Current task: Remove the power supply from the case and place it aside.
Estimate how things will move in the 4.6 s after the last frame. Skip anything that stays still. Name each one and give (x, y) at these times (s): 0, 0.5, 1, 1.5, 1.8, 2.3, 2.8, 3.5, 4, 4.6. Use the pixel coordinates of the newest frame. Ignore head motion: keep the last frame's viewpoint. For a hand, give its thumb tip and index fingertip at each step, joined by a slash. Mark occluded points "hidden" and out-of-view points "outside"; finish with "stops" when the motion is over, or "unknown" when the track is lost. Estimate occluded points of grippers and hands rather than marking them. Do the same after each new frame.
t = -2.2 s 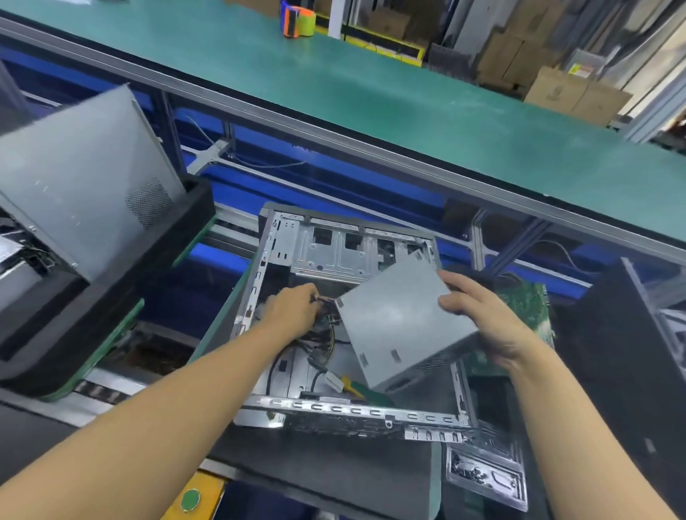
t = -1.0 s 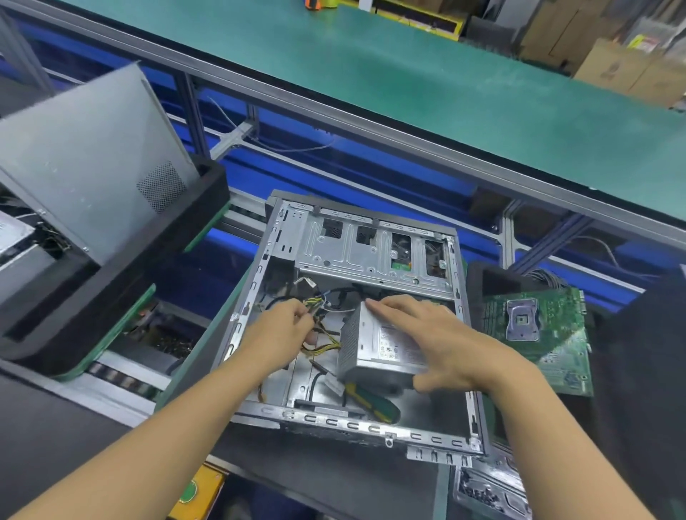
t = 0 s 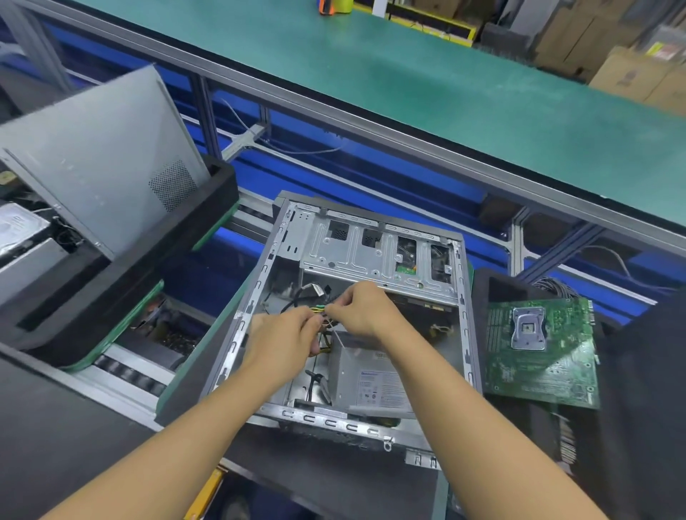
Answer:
grey metal power supply box: (373, 381) (373, 381) (365, 365) (361, 367) (347, 378) stops
bundle of black and yellow cables: (322, 319) (316, 315) (315, 303) (318, 306) (325, 305) (334, 305) (336, 302) (341, 302) (349, 307) (341, 311)
left hand: (316, 310)/(319, 334) (300, 305)/(311, 322) (295, 283)/(309, 293) (298, 296)/(317, 303) (310, 306)/(323, 320) (335, 314)/(340, 316) (336, 319)/(340, 322) (345, 315)/(344, 308) (349, 321)/(349, 324) (338, 323)/(335, 335)
right hand: (327, 309)/(335, 319) (353, 313)/(351, 318) (377, 412)/(355, 330) (369, 399)/(364, 321) (341, 319)/(343, 319) (343, 309)/(339, 320) (339, 318)/(339, 324) (346, 314)/(341, 323) (354, 316)/(360, 320) (349, 320)/(350, 324)

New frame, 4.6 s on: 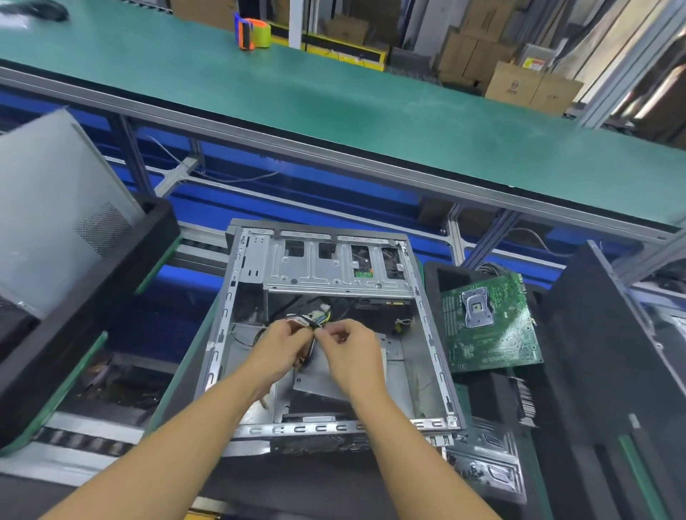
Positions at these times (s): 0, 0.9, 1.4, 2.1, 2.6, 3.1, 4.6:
grey metal power supply box: (322, 377) (322, 377) (322, 377) (322, 377) (322, 377) (332, 367) (351, 339)
bundle of black and yellow cables: (311, 322) (307, 328) (305, 322) (308, 331) (324, 335) (303, 295) (302, 311)
left hand: (309, 334)/(309, 346) (300, 342)/(305, 348) (307, 332)/(310, 326) (311, 342)/(314, 336) (323, 359)/(325, 356) (282, 295)/(294, 300) (321, 340)/(341, 331)
right hand: (319, 329)/(321, 332) (317, 343)/(315, 348) (311, 331)/(307, 335) (316, 335)/(323, 343) (337, 334)/(340, 342) (334, 415)/(338, 337) (349, 367)/(356, 299)

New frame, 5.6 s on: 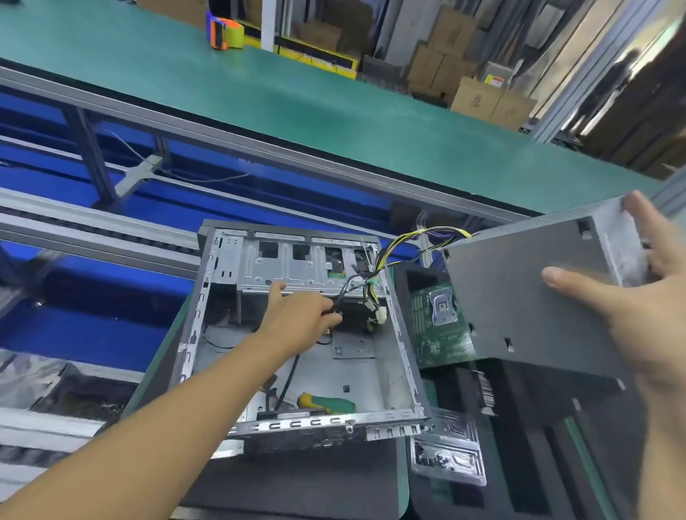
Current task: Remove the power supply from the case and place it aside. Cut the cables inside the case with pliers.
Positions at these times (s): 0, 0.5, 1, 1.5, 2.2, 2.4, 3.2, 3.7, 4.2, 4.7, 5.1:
grey metal power supply box: (547, 295) (557, 362) (515, 345) (487, 341) (342, 333) (324, 352) hidden hidden hidden hidden hidden
bundle of black and yellow cables: (364, 284) (385, 313) (364, 323) (316, 327) (258, 318) (266, 335) (248, 340) stops
left hand: (336, 308)/(316, 322) (380, 352)/(372, 350) (353, 364)/(338, 367) (287, 354)/(272, 367) (253, 327)/(237, 311) (252, 342)/(256, 326) outside outside outside unknown
right hand: (550, 273)/(640, 188) (533, 336)/(583, 270) (499, 331)/(533, 268) (476, 335)/(502, 260) (333, 349)/(331, 274) (312, 368)/(308, 299) unknown

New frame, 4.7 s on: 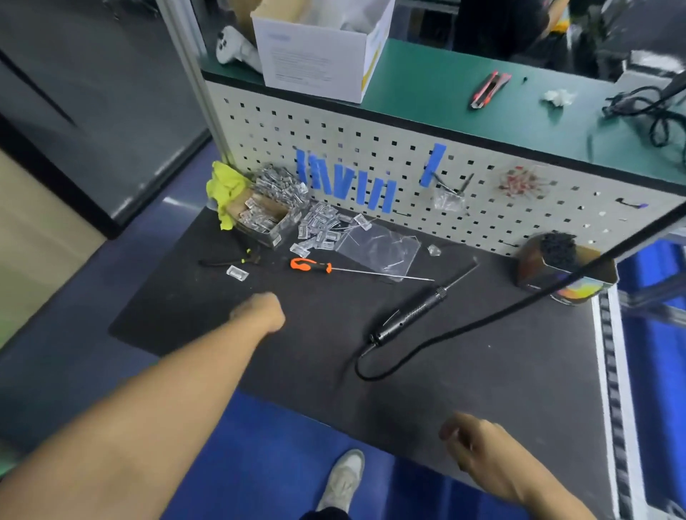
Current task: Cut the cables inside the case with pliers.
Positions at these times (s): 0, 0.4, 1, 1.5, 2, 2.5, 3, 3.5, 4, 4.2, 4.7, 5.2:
black and yellow cutting pliers: (241, 257) (241, 257) (255, 273) (328, 336) outside hidden hidden outside hidden hidden hidden outside
left hand: (269, 318)/(269, 321) (226, 265)/(232, 256) (245, 285)/(242, 276) (315, 355)/(321, 352) outside unknown
right hand: (453, 436)/(440, 442) (454, 461)/(444, 462) (432, 470)/(427, 475) outside outside unknown

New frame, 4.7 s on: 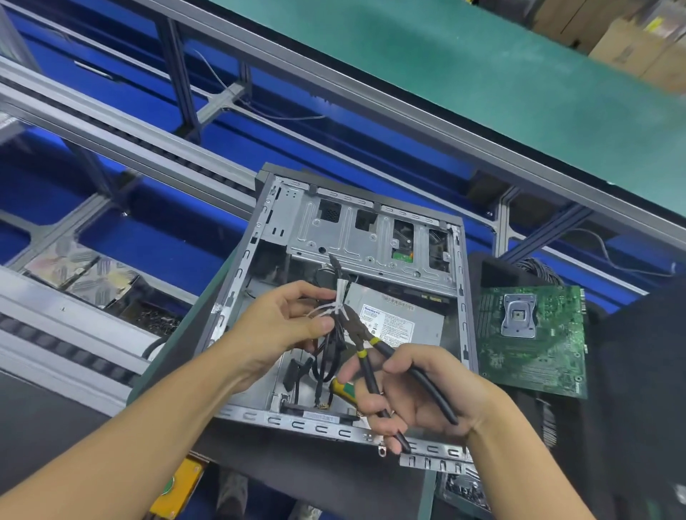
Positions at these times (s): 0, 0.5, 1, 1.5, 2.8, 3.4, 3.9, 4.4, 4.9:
black and yellow cutting pliers: (369, 350) (359, 343) (363, 345) (366, 348) (359, 316) (388, 294) (202, 267) (24, 446) (19, 478)
bundle of black and yellow cables: (332, 330) (329, 326) (337, 323) (340, 325) (319, 318) (303, 295) (233, 362) stops
left hand: (336, 326)/(338, 299) (333, 313)/(331, 296) (341, 310)/(338, 292) (348, 306)/(342, 290) (310, 310)/(318, 306) (273, 334)/(277, 305) (173, 284)/(202, 272) outside/(1, 479) outside
right hand: (378, 372)/(341, 380) (361, 358)/(338, 367) (358, 364)/(349, 367) (364, 381)/(354, 367) (324, 334)/(336, 329) (386, 334)/(357, 292) (230, 308)/(226, 282) (21, 497)/outside (55, 511)/outside

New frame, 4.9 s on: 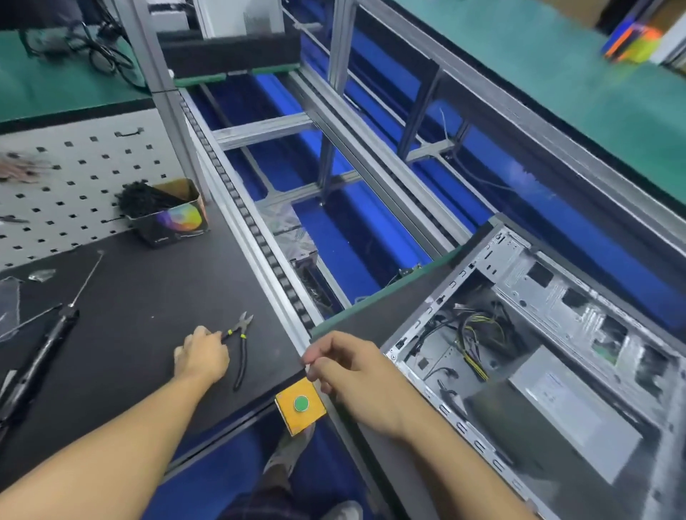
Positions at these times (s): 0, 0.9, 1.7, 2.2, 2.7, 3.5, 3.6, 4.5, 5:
grey metal power supply box: (555, 429) (557, 414) outside outside outside (589, 421) (562, 420) (537, 411) (623, 412)
black and yellow cutting pliers: (237, 337) hidden hidden hidden hidden hidden hidden (234, 336) (499, 257)
bundle of black and yellow cables: (474, 335) (522, 364) (551, 344) (620, 353) (518, 341) (480, 343) stops
left hand: (217, 342)/(219, 338) (535, 359)/(547, 351) (538, 351)/(554, 350) (624, 363)/(610, 369) (509, 337)/(513, 343) (477, 296)/(510, 292) (443, 266)/(472, 264) (238, 360)/(224, 363) (475, 299)/(481, 294)
right hand: (318, 362)/(305, 363) (549, 403)/(578, 368) outside outside outside (565, 416)/(635, 373) (539, 417)/(605, 375) (515, 398)/(587, 372) (515, 330)/(508, 288)

